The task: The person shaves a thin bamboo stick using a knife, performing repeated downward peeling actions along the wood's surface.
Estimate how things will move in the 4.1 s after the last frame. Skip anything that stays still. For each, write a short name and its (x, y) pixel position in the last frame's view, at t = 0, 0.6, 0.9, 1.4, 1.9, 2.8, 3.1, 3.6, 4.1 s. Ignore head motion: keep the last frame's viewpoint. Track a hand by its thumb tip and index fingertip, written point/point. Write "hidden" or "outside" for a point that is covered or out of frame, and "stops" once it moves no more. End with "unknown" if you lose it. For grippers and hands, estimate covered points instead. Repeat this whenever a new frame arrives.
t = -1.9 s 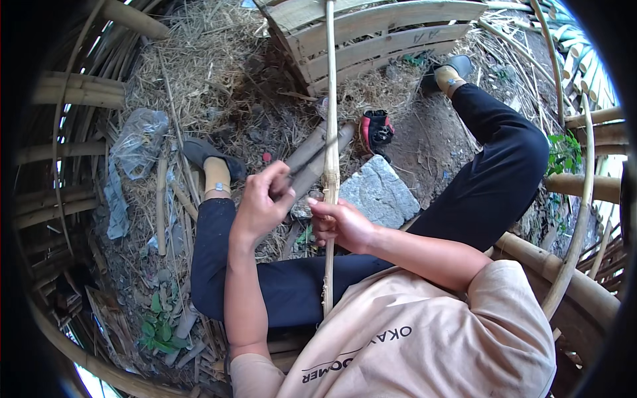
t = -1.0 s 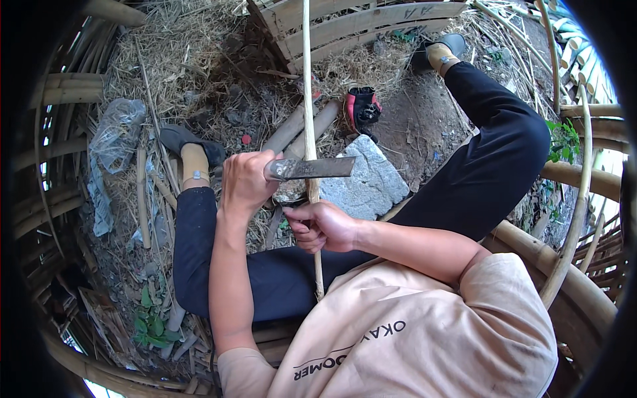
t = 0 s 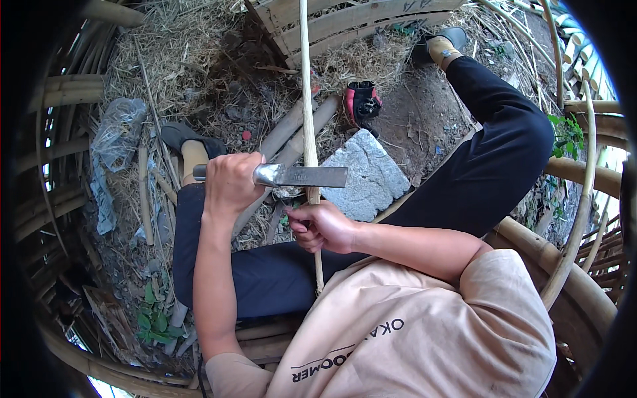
metal-handled knife: (274, 175) (218, 106) (279, 185) (280, 183) (267, 150) (272, 170) (235, 120) (274, 172) (264, 147)
left hand: (267, 162)/(254, 170) (209, 104)/(200, 115) (269, 172)/(259, 176) (270, 170)/(259, 179) (254, 135)/(246, 141) (265, 163)/(258, 166) (229, 125)/(222, 135) (265, 154)/(252, 166) (252, 138)/(246, 143)
right hand: (286, 207)/(306, 226) (286, 228)/(306, 240) (286, 219)/(306, 233) (285, 222)/(303, 236) (289, 222)/(307, 234) (284, 222)/(305, 240) (287, 228)/(307, 243) (285, 224)/(306, 238) (286, 216)/(306, 231)

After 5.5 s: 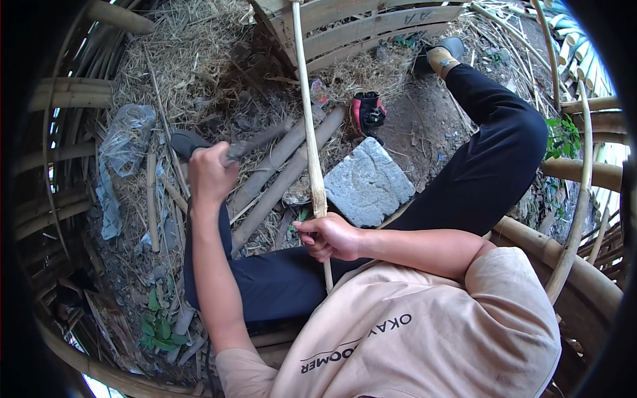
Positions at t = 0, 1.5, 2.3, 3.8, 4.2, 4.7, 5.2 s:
metal-handled knife: (242, 149) (276, 156) (277, 181) (276, 173) (276, 174) (287, 176) (283, 146)
thin bamboo stick: (312, 149) (312, 144) (305, 149) (309, 151) (309, 138) (300, 139) (307, 137)
left hand: (235, 150)/(226, 158) (269, 149)/(264, 152) (267, 175)/(260, 177) (267, 175)/(255, 178) (268, 172)/(256, 174) (281, 169)/(267, 175) (273, 133)/(262, 143)
right hand: (295, 222)/(314, 237) (295, 228)/(318, 239) (289, 217)/(307, 239) (298, 213)/(283, 237) (297, 224)/(269, 236) (289, 208)/(299, 244) (294, 205)/(308, 240)

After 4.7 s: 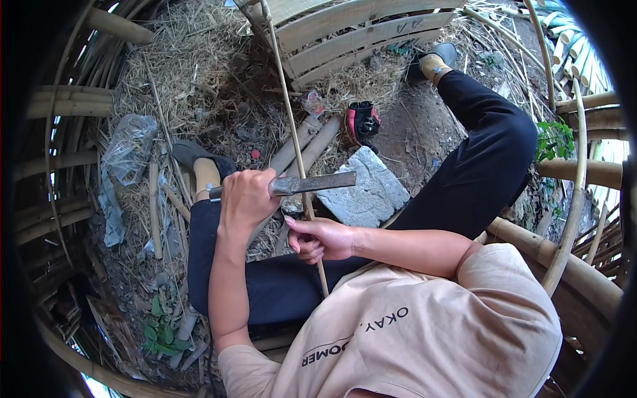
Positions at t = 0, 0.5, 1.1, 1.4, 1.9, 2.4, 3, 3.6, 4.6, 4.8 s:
metal-handled knife: (286, 186) (281, 158) (199, 100) (264, 162) (275, 120) (275, 177) (287, 192) (281, 173) (233, 113) (212, 119)
thin bamboo stick: (298, 151) (303, 148) (308, 153) (307, 148) (313, 147) (304, 147) (310, 158) (312, 158) (316, 164) (315, 159)
left hand: (279, 179)/(267, 185) (272, 145)/(261, 155) (195, 102)/(191, 108) (255, 146)/(242, 162) (264, 111)/(259, 118) (272, 173)/(264, 175) (281, 185)/(268, 189) (276, 152)/(262, 161) (215, 125)/(212, 129) (203, 122)/(197, 128)
right hand: (288, 216)/(298, 249) (293, 213)/(307, 246) (293, 225)/(311, 253) (291, 224)/(307, 250) (296, 230)/(313, 252) (289, 226)/(309, 254) (292, 225)/(309, 253) (295, 214)/(310, 246) (297, 225)/(313, 250) (295, 227)/(312, 249)

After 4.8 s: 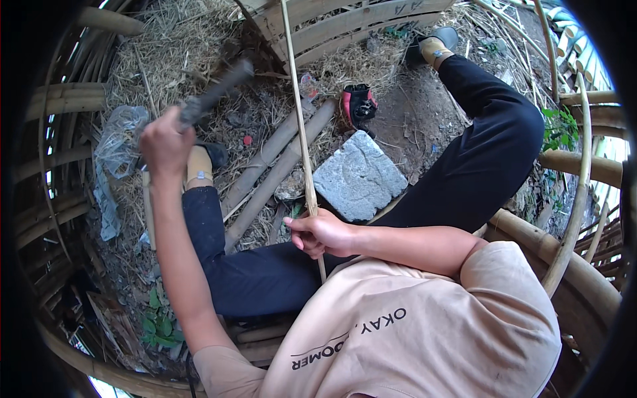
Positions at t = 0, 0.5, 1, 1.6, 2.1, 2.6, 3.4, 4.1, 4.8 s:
metal-handled knife: (196, 107) (276, 174) (205, 139) (279, 169) (265, 183) (274, 178) (231, 106) (268, 136) (283, 184)
thin bamboo stick: (305, 145) (303, 148) (306, 145) (308, 152) (303, 150) (307, 150) (309, 144) (308, 153) (308, 158)
left hand: (187, 112)/(182, 118) (272, 154)/(258, 166) (202, 142)/(200, 143) (269, 146)/(258, 159) (262, 166)/(242, 179) (265, 164)/(255, 165) (227, 102)/(212, 116) (259, 128)/(244, 140) (272, 177)/(265, 178)
right hand: (285, 218)/(304, 241) (286, 221)/(303, 244) (283, 225)/(304, 246) (287, 219)/(305, 243) (282, 222)/(302, 246) (287, 225)/(306, 246) (285, 226)/(307, 251) (287, 238)/(306, 259) (287, 235)/(304, 256)

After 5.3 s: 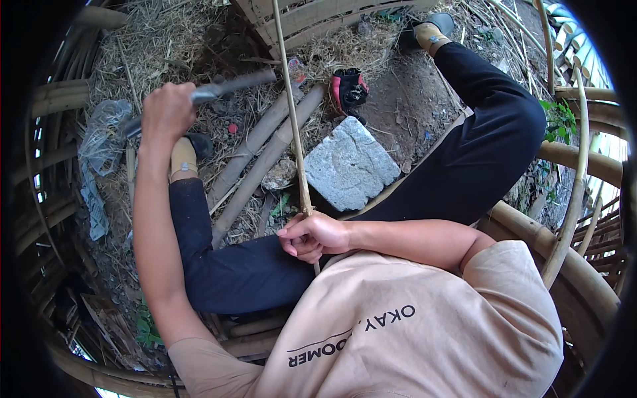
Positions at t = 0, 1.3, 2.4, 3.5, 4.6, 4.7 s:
metal-handled knife: (206, 94) (276, 181) (266, 183) (237, 131) (182, 152) (181, 169)
left hand: (199, 93)/(192, 98) (268, 167)/(256, 171) (260, 165)/(244, 172) (220, 125)/(210, 136) (206, 162)/(207, 153) (198, 179)/(203, 162)
right hand: (278, 231)/(296, 250) (277, 229)/(293, 252) (277, 226)/(293, 249) (282, 214)/(301, 243) (309, 194)/(301, 182) (329, 185)/(327, 156)

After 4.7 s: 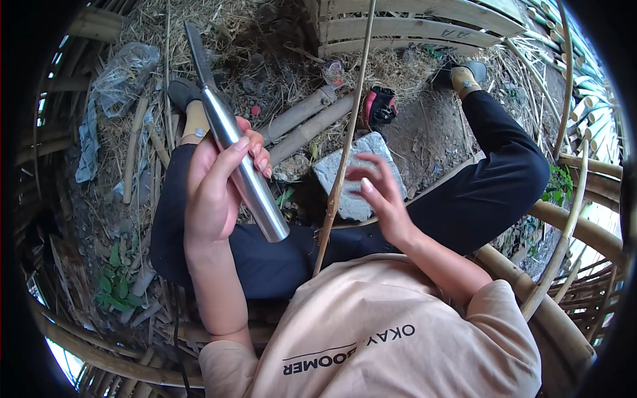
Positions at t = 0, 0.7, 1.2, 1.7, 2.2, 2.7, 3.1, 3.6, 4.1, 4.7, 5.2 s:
metal-handled knife: (225, 124) (417, 124) (417, 105) (377, 120) (375, 132) (380, 128) (404, 95) (401, 102) (361, 134) (366, 134) (414, 68)
thin bamboo stick: (348, 139) (348, 139) (343, 149) (319, 138) (336, 134) (345, 124) (350, 135) (346, 139) (333, 124) (336, 126) (350, 138)
left hand: (242, 140)/(249, 126) (316, 187)/(317, 171) (328, 178)/(342, 192) (310, 144)/(326, 156) (320, 153)/(337, 166) (329, 162)/(337, 179) (327, 163)/(348, 177) (350, 184)/(351, 184) (322, 165)/(326, 183) (326, 168)/(330, 187) (341, 177)/(341, 194)
right hand: (356, 187)/(356, 160) (395, 188)/(395, 198) (404, 154)/(407, 132) (386, 155)/(394, 139) (400, 145)/(407, 140) (404, 125)/(398, 114) (418, 110)/(415, 102) (400, 113)/(407, 109) (388, 143)/(392, 138) (390, 130)/(389, 123) (422, 83)/(422, 78)

